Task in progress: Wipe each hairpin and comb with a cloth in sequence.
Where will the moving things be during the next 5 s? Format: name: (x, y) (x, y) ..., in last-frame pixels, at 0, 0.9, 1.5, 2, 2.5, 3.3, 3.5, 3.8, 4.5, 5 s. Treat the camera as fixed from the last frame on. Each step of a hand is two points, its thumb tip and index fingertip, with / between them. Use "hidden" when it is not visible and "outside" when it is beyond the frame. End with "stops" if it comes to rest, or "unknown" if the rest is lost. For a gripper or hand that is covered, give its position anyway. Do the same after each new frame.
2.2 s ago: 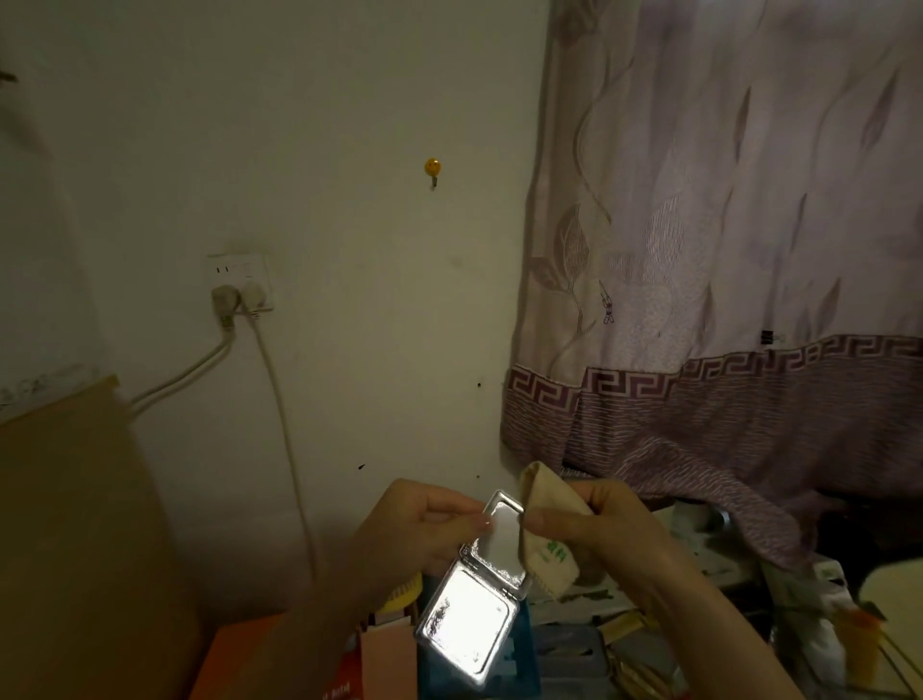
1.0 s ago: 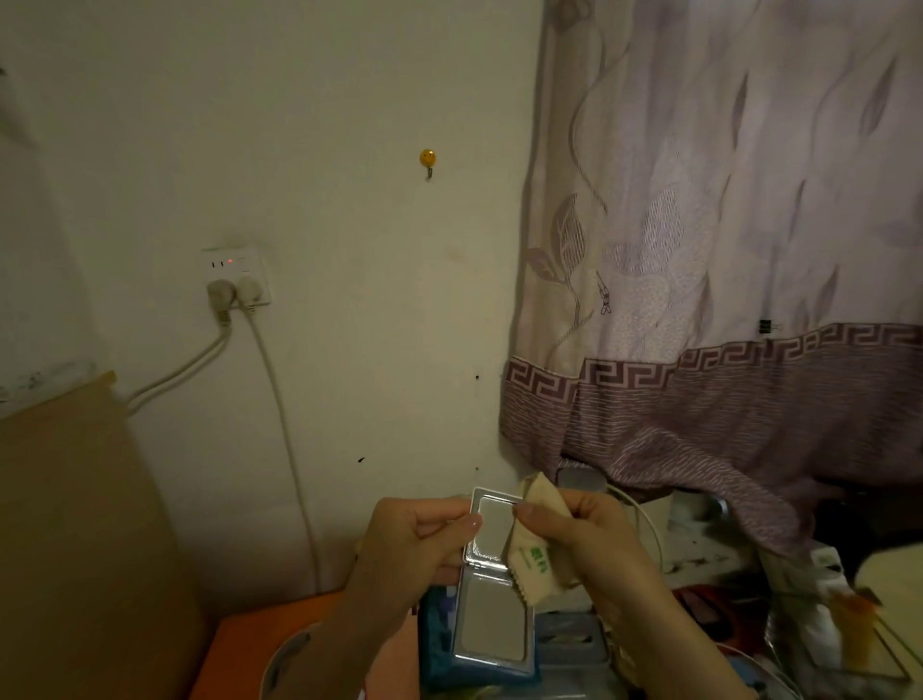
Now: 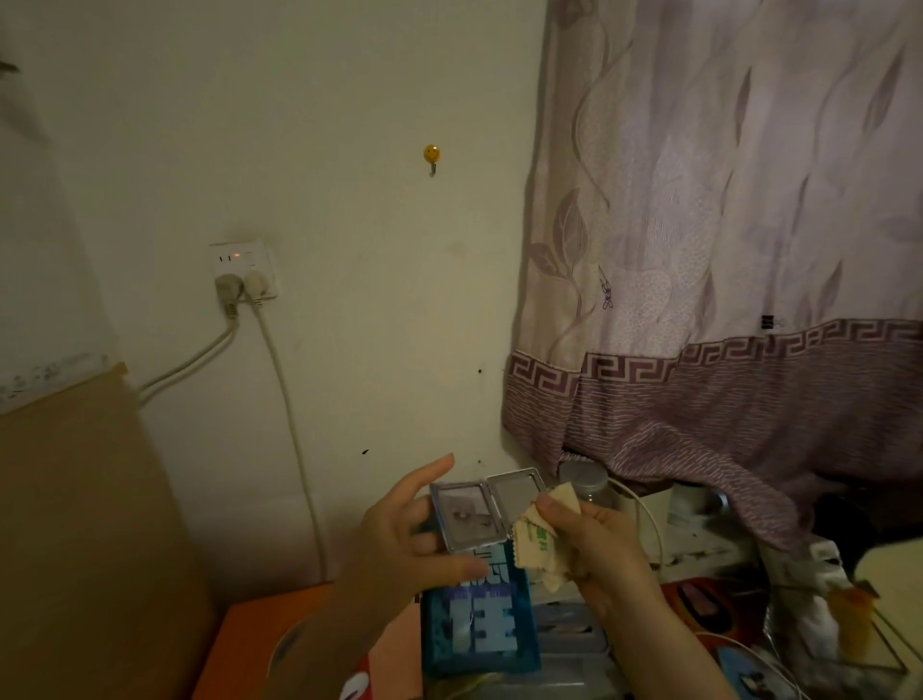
folding compact mirror: (490, 509) (490, 525) (489, 538) (500, 516) (503, 513) (507, 536) (508, 542) (504, 551) (518, 560) (506, 521)
beige cloth with green print: (545, 538) (554, 545) (554, 555) (551, 537) (543, 552) (551, 532) (541, 542) (537, 556) (532, 519) (536, 494)
left hand: (485, 576)/(456, 467) (465, 567)/(458, 497) (455, 563)/(470, 492) (487, 515)/(481, 460) (493, 502)/(498, 501) (487, 513)/(497, 514) (492, 517)/(502, 515) (486, 522)/(497, 522) (491, 523)/(509, 530) (502, 503)/(489, 463)
right hand: (531, 503)/(529, 513) (537, 497)/(532, 515) (521, 519)/(520, 535) (526, 498)/(510, 488) (513, 518)/(513, 518) (547, 487)/(536, 517) (526, 504)/(520, 522) (520, 524)/(520, 526) (524, 485)/(522, 478) (535, 470)/(537, 458)

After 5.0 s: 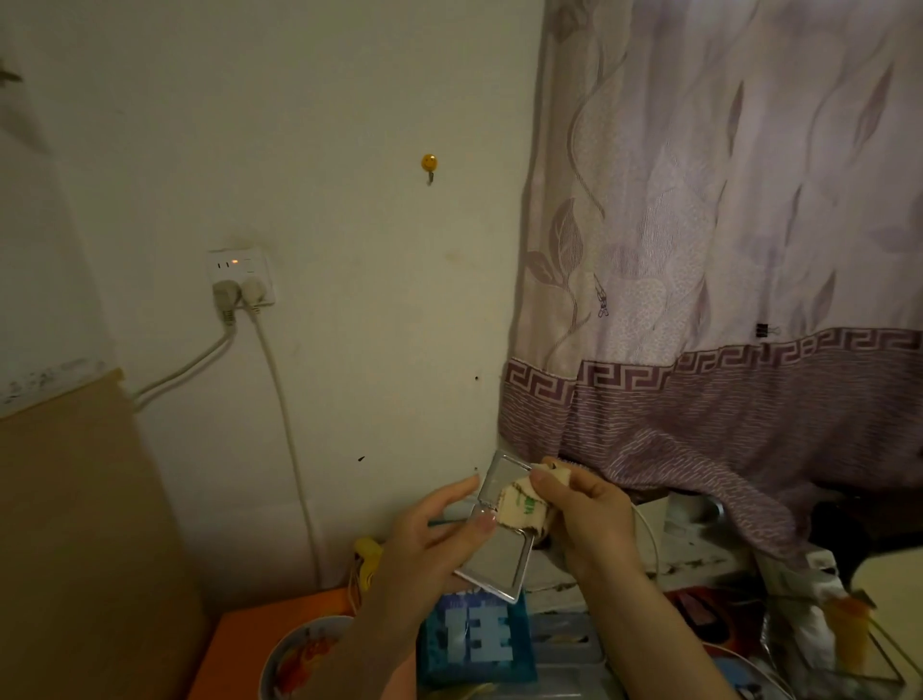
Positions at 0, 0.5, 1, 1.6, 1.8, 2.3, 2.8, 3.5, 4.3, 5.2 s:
folding compact mirror: (499, 530) (492, 513) (497, 536) (507, 501) (503, 491) (495, 499) (499, 511) (505, 506) (502, 508) (490, 505)
beige cloth with green print: (529, 502) (533, 517) (544, 536) (554, 524) (545, 529) (535, 557) (530, 571) (527, 568) (524, 570) (538, 579)
left hand: (495, 512)/(483, 471) (459, 510)/(468, 480) (456, 517)/(481, 500) (487, 542)/(444, 450) (488, 522)/(479, 478) (470, 496)/(485, 510) (473, 499)/(482, 521) (487, 497)/(493, 517) (485, 504)/(488, 521) (467, 487)/(469, 496)
right hand: (529, 478)/(531, 467) (534, 491)/(539, 474) (534, 497)/(535, 477) (555, 492)/(557, 474) (551, 496)/(556, 481) (541, 521)/(543, 502) (520, 519)/(523, 495) (504, 540)/(527, 494) (500, 542)/(528, 517) (530, 529)/(522, 537)

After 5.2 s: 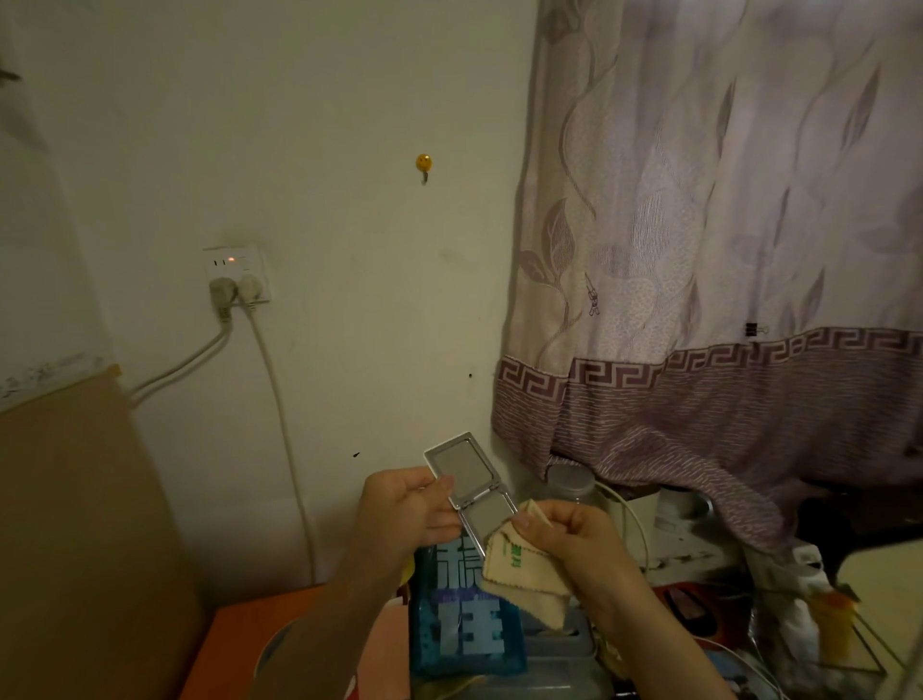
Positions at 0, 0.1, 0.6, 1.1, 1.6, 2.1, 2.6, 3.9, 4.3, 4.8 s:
folding compact mirror: (477, 497) (479, 496) (486, 498) (492, 503) (485, 493) (475, 485) (479, 499) outside outside outside
beige cloth with green print: (524, 567) (531, 565) (517, 533) (528, 524) (538, 542) (515, 553) (504, 554) outside outside outside
left hand: (455, 478)/(457, 488) (458, 481)/(461, 492) (477, 490)/(488, 499) (477, 492)/(486, 502) (463, 485)/(470, 489) (453, 483)/(461, 496) (455, 501)/(466, 519) outside/(337, 693) outside outside
right hand: (516, 519)/(508, 527) (520, 516)/(511, 526) (506, 496)/(506, 476) (507, 500)/(511, 482) (524, 499)/(518, 512) (500, 524)/(497, 531) (483, 535)/(492, 535) outside outside unknown

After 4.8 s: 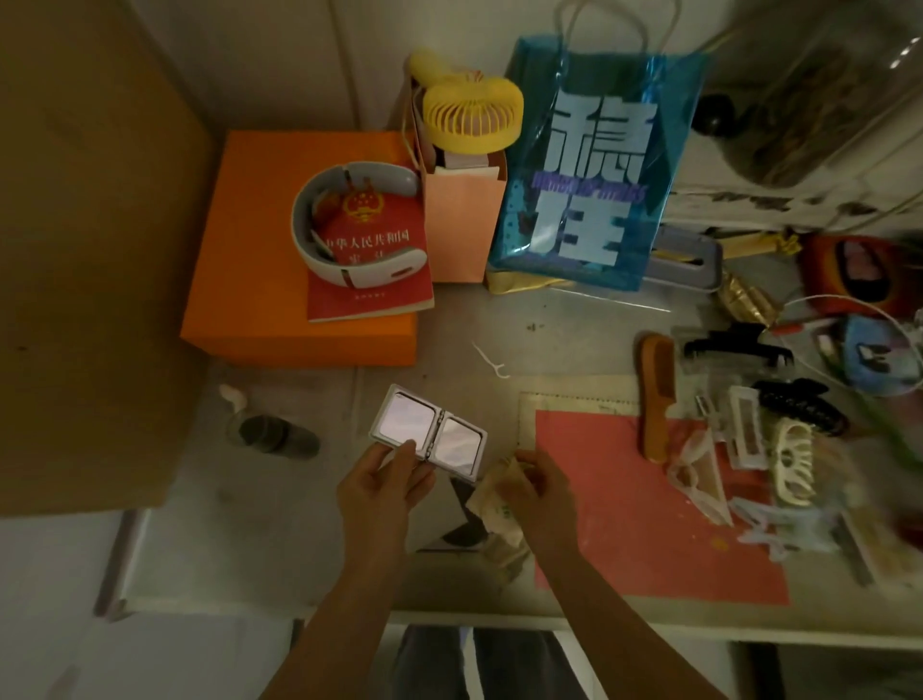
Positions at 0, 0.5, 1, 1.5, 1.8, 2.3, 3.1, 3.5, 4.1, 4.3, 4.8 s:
folding compact mirror: (430, 433) (446, 425) (516, 366) (776, 211) (892, 154) outside hidden hidden hidden outside outside
beige cloth with green print: (504, 488) (512, 505) (524, 503) stops
left hand: (411, 446)/(415, 432) (424, 439)/(425, 420) (485, 384)/(490, 355) (669, 244)/(679, 210) (764, 181)/(765, 135) outside outside unknown

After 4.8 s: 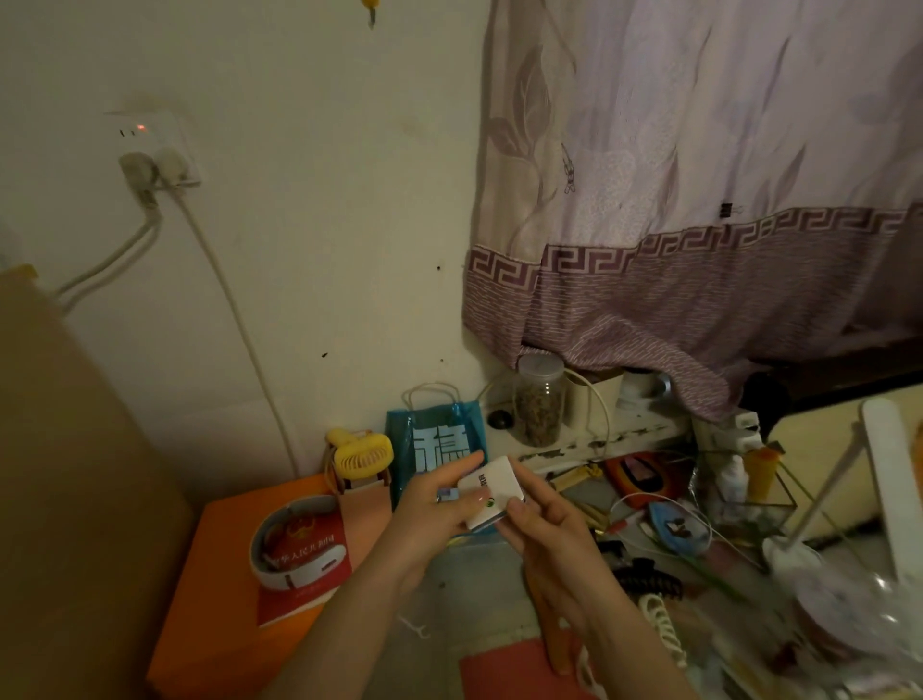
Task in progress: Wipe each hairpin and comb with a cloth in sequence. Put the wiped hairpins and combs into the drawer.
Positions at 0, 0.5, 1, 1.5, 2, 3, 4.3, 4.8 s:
folding compact mirror: (489, 492) (506, 570) (513, 580) (533, 637) outside outside stops
left hand: (488, 489)/(486, 448) (498, 528)/(495, 546) (508, 559)/(503, 564) (516, 639)/(522, 615) outside outside outside outside
right hand: (500, 507)/(494, 461) (520, 583)/(510, 547) (522, 590)/(516, 560) (543, 675)/(548, 631) outside/(565, 681) outside/(581, 680) outside outside

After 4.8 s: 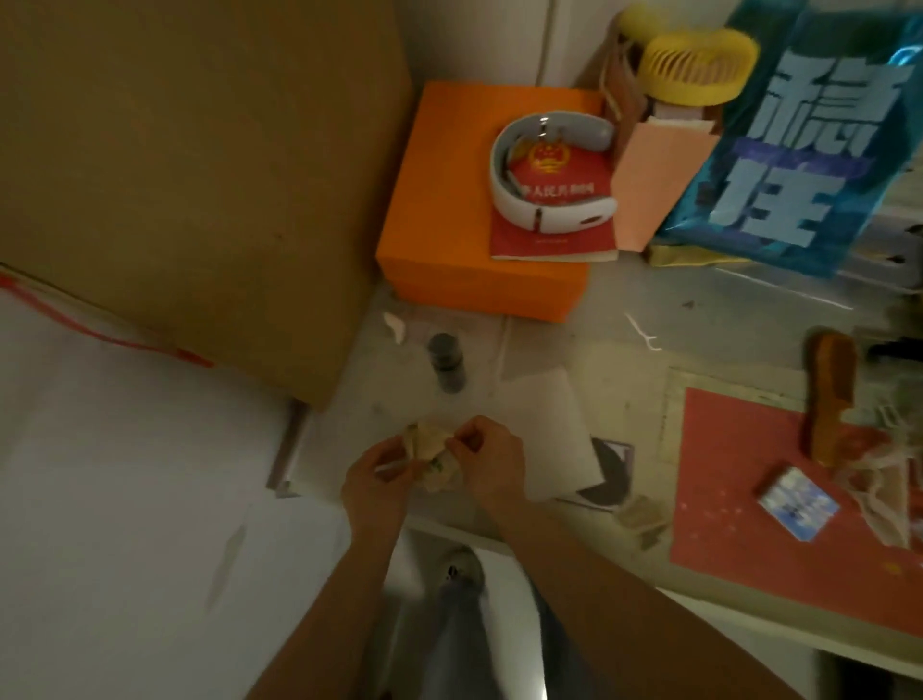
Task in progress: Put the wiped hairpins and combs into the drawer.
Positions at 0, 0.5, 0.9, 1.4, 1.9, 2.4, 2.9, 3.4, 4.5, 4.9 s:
beige cloth with green print: (431, 455) (408, 448) stops
white desk drawer with keyhole: hidden hidden hidden (416, 512) (416, 512) (418, 498) (405, 530) (386, 564) (368, 659) (369, 660)
left hand: (424, 460)/(405, 442) (398, 453)/(389, 430) (390, 482)/(375, 436) (391, 597)/(376, 548) (407, 528)/(393, 495) (411, 485)/(411, 490) (395, 515)/(395, 550) (364, 561)/(350, 552) (363, 647)/(342, 638) (366, 652)/(347, 642)
right hand: (452, 438)/(456, 443) (430, 436)/(435, 440) (439, 476)/(453, 440) (448, 644)/(455, 577) (440, 571)/(449, 523) (449, 552)/(460, 518) (449, 570)/(454, 547) (437, 566)/(451, 543) (402, 666)/(420, 641) (401, 672)/(421, 648)

